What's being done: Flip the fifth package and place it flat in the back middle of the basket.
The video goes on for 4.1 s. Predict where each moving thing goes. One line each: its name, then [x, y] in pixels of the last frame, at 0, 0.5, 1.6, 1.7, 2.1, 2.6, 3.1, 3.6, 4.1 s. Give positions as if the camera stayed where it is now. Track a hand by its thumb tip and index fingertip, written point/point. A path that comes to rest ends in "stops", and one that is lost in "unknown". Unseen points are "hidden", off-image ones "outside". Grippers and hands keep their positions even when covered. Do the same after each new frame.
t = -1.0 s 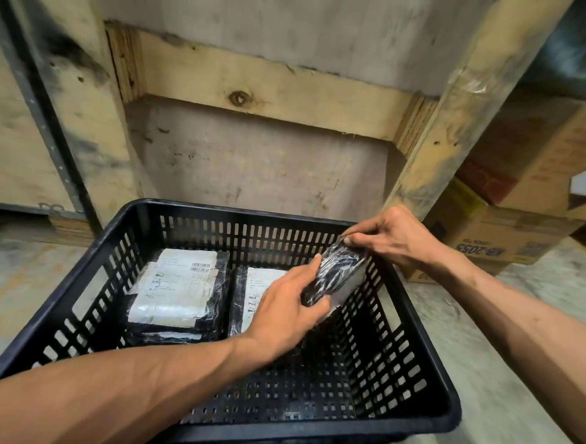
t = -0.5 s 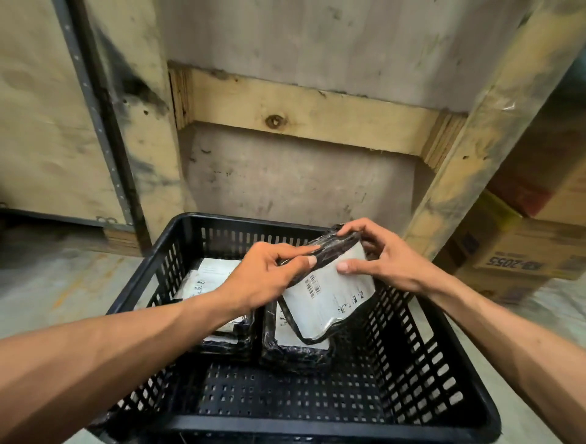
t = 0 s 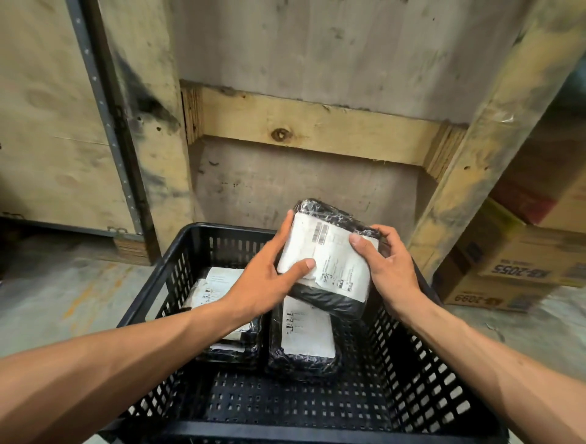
black plastic-wrapped package with white label: [329, 258] [320, 291] [321, 286] [319, 293] [311, 311] [301, 309] stops
left hand: [314, 261]/[296, 208] [305, 270]/[312, 233] [315, 331]/[294, 250] [312, 335]/[291, 256] [300, 350]/[287, 281] [264, 349]/[262, 279] [252, 347]/[261, 283] [238, 358]/[261, 282] [241, 358]/[260, 282]
right hand: [350, 237]/[362, 229] [335, 281]/[338, 236] [324, 326]/[337, 265] [323, 332]/[334, 271] [307, 342]/[325, 288] [294, 350]/[289, 295] [292, 361]/[290, 288] [290, 357]/[289, 287] [290, 356]/[278, 294]

